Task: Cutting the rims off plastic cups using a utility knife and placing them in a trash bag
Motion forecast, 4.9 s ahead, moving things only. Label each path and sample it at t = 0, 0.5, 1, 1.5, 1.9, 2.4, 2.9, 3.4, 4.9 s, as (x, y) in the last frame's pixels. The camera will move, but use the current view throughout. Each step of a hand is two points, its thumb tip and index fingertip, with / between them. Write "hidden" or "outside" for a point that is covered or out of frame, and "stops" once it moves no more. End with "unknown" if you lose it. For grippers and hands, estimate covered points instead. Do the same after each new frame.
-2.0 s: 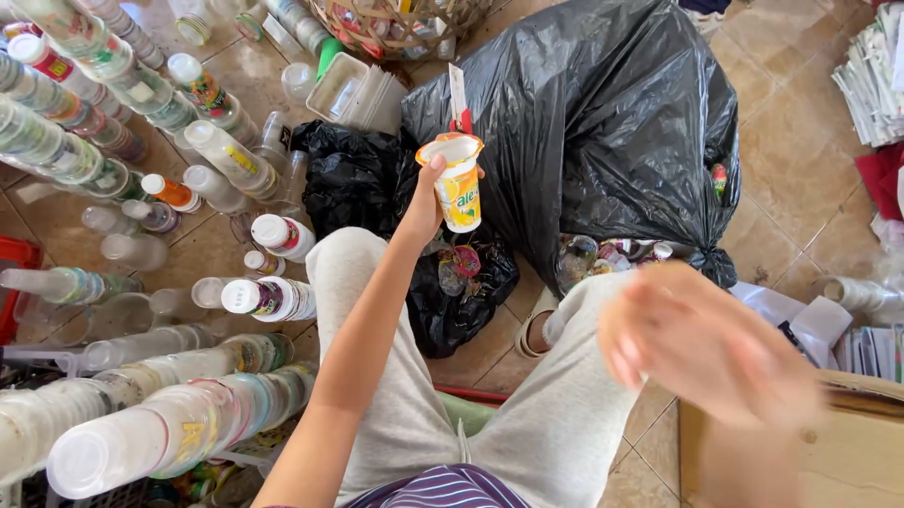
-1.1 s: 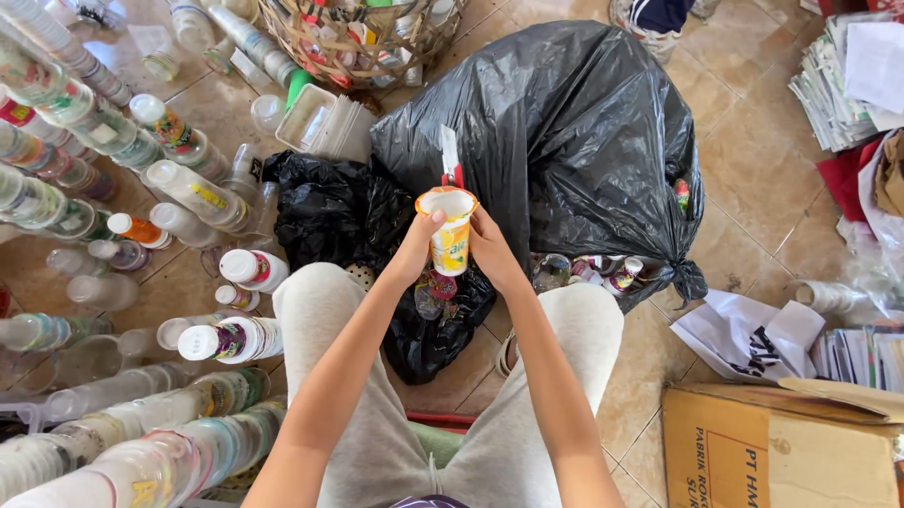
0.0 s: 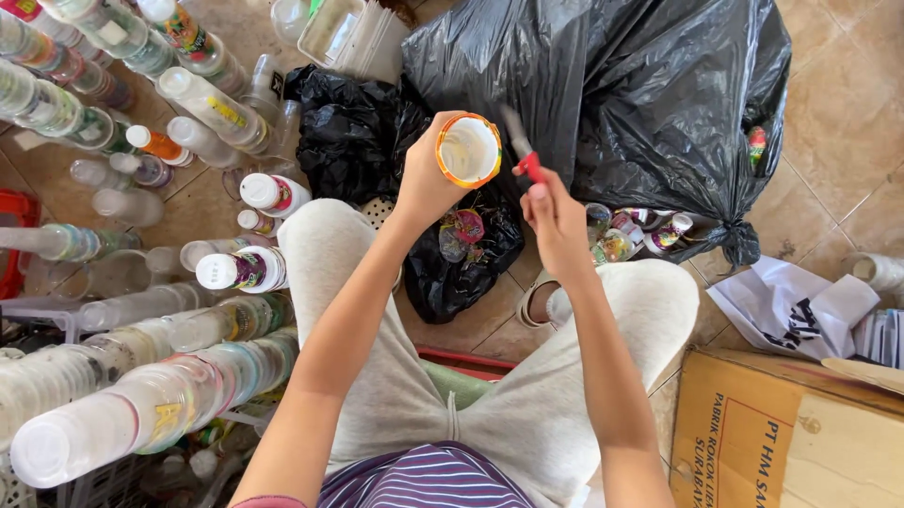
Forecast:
yellow and white plastic cup: (466, 151) (470, 164) (469, 210) (473, 163) (476, 162) (477, 164) (475, 170) (478, 179) (507, 201)
red utility knife: (530, 165) (522, 186) (526, 215) (552, 194) (530, 193) (524, 186) (525, 184) (528, 203) (524, 257)
left hand: (493, 169)/(470, 117) (490, 184)/(479, 135) (472, 245)/(485, 200) (476, 200)/(480, 143) (494, 182)/(476, 138) (493, 186)/(476, 140) (494, 200)/(481, 146) (490, 213)/(490, 161) (520, 251)/(514, 171)
right hand: (538, 185)/(517, 168) (519, 203)/(528, 167) (525, 232)/(524, 197) (549, 210)/(542, 184) (532, 208)/(522, 173) (525, 205)/(522, 166) (525, 204)/(524, 165) (531, 218)/(519, 181) (552, 204)/(521, 211)

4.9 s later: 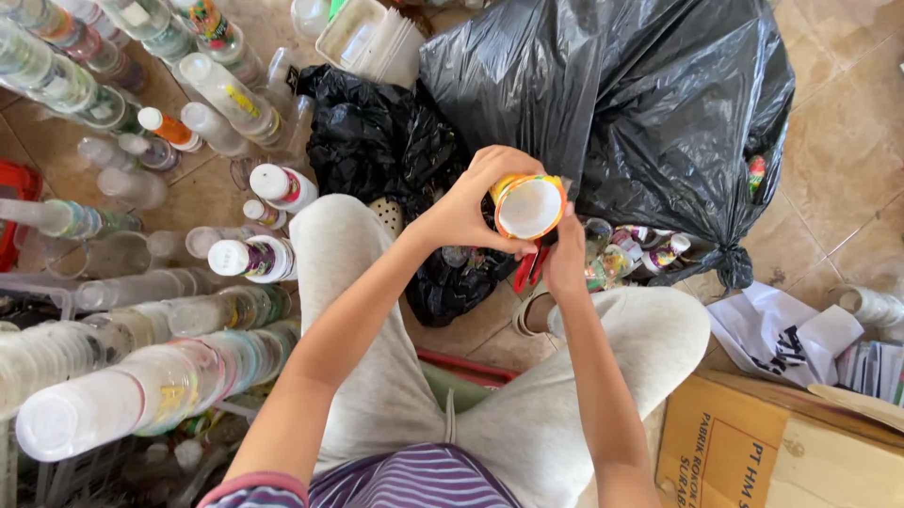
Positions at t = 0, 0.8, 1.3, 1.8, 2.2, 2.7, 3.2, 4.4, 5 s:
yellow and white plastic cup: (527, 203) (523, 199) (518, 207) (524, 196) (523, 189) (493, 159) (486, 150) (504, 201) (511, 188)
red utility knife: (535, 260) (550, 247) (546, 243) (551, 240) (549, 234) (563, 229) (563, 217) (559, 217) (566, 216)
left hand: (536, 254)/(536, 174) (531, 241)/(536, 170) (536, 255)/(537, 175) (547, 242)/(540, 172) (549, 230)/(540, 167) (530, 167)/(505, 142) (528, 172)/(494, 127) (517, 260)/(523, 178) (532, 240)/(527, 162)
right hand: (568, 210)/(536, 214) (563, 198)/(546, 226) (549, 198)/(539, 226) (553, 191)/(541, 224) (555, 187)/(541, 220) (574, 180)/(558, 215) (543, 187)/(556, 192) (534, 197)/(544, 196) (549, 188)/(568, 195)

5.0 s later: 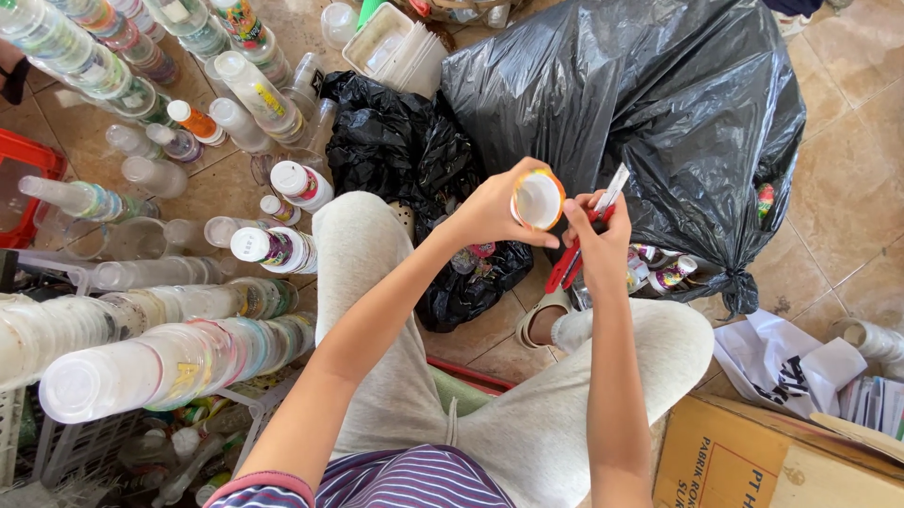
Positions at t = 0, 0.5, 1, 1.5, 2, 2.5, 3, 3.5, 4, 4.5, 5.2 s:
yellow and white plastic cup: (535, 199) (529, 209) (514, 210) (514, 214) (511, 215) (517, 211) (518, 211) (507, 194) (514, 190) (513, 181) (471, 125)
red utility knife: (586, 229) (562, 247) (544, 250) (546, 253) (546, 254) (547, 252) (548, 251) (539, 244) (542, 243) (543, 246) (526, 222)
left hand: (553, 250)/(551, 175) (530, 202)/(557, 189) (501, 174)/(541, 189) (502, 163)/(544, 203) (501, 166)/(549, 193) (504, 165)/(549, 197) (509, 177)/(540, 203) (491, 157)/(525, 179) (498, 156)/(525, 178) (494, 153)/(523, 169) (499, 134)/(474, 99)
right hand: (571, 200)/(590, 208) (579, 206)/(558, 220) (536, 223)/(535, 216) (531, 226)/(534, 234) (528, 224)/(531, 235) (560, 222)/(538, 237) (577, 203)/(541, 245) (573, 207)/(531, 236) (560, 205)/(535, 235) (552, 197)/(537, 236) (502, 217)/(516, 220)

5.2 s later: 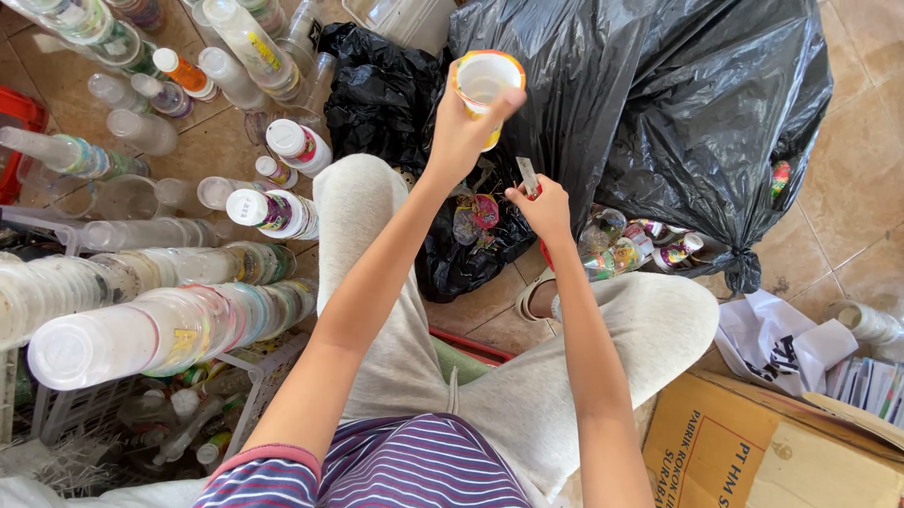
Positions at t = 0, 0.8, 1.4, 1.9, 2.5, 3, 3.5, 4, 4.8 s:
yellow and white plastic cup: (487, 90) (529, 137) (523, 154) (524, 157) (522, 140) (505, 111) (533, 120) (531, 166) (532, 122)
red utility knife: (535, 198) (575, 195) (564, 205) (557, 199) (560, 235) (555, 201) (560, 195) (581, 195) (577, 206)
left hand: (518, 101)/(492, 61) (534, 156)/(539, 101) (538, 162)/(555, 148) (550, 157)/(556, 152) (537, 138)/(550, 116) (515, 103)/(517, 72) (540, 143)/(539, 85) (525, 196)/(544, 137) (562, 162)/(545, 99)
right hand: (511, 192)/(526, 195) (605, 157)/(570, 155) (544, 190)/(560, 195) (537, 181)/(548, 217) (543, 186)/(544, 221) (534, 182)/(544, 206) (544, 169)/(546, 160) (558, 172)/(572, 165) (619, 169)/(578, 186)

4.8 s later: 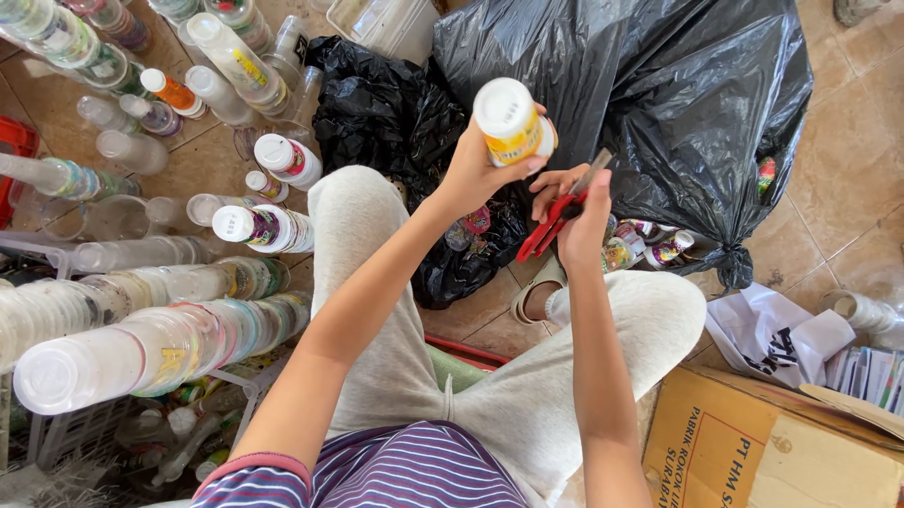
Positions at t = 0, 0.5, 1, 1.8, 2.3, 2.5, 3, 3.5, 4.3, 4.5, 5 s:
yellow and white plastic cup: (514, 126) (510, 114) (487, 107) (514, 114) (515, 122) (521, 129) (502, 98) (525, 127) (409, 127) (261, 196) (287, 218)
red utility knife: (564, 207) (553, 163) (556, 174) (560, 190) (557, 187) (555, 201) (577, 208) (572, 203) (543, 181) stops
left hand: (546, 164)/(526, 103) (542, 137)/(495, 84) (528, 116)/(473, 75) (544, 140)/(533, 81) (559, 143)/(515, 103) (545, 147)/(511, 96) (517, 119)/(505, 78) (556, 156)/(544, 106) (439, 147)/(383, 114) (289, 183)/(229, 176) (305, 214)/(254, 211)
right hand: (603, 169)/(563, 188) (564, 160)/(549, 152) (542, 145)/(521, 144) (592, 156)/(562, 154) (590, 156)/(546, 177) (575, 154)/(545, 188) (592, 162)/(562, 194) (564, 168)/(556, 170) (539, 137)/(532, 149) (534, 134)/(529, 143) (539, 138)/(532, 150)

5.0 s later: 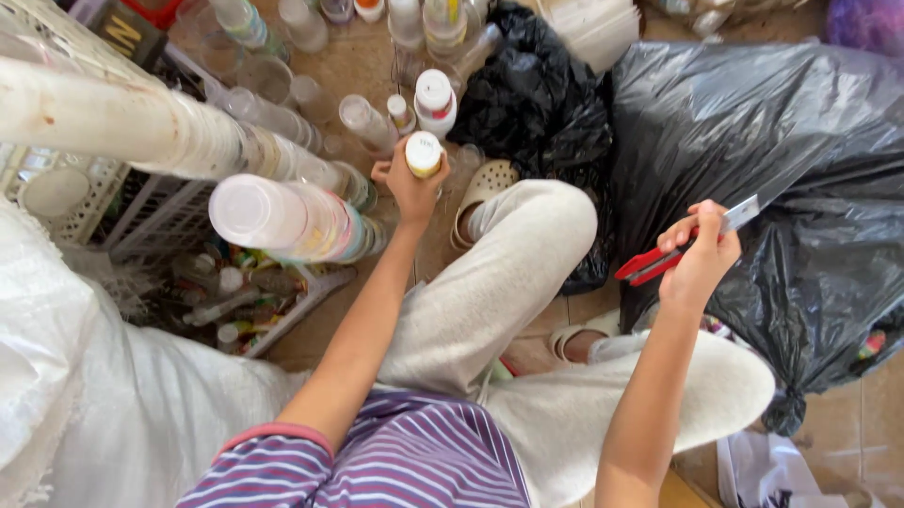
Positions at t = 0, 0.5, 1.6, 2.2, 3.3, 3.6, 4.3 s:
red utility knife: (685, 244) (668, 247) (672, 254) (707, 306) (743, 401) (748, 393) (778, 377)
clear plastic cup with white printed lid: hidden (701, 329) (701, 329) (701, 329) (701, 329) (701, 329) (748, 319)
left hand: (447, 160)/(411, 134) (447, 164)/(419, 136) (474, 196)/(448, 183) (643, 278)/(637, 268) (639, 332)/(647, 327) (678, 320)/(685, 323) (738, 305)/(734, 294)
right hand: (708, 206)/(694, 213) (691, 207)/(679, 214) (695, 209)/(683, 215) (734, 282)/(741, 269) (743, 372)/(749, 372) (750, 365)/(754, 365) (776, 348)/(786, 351)

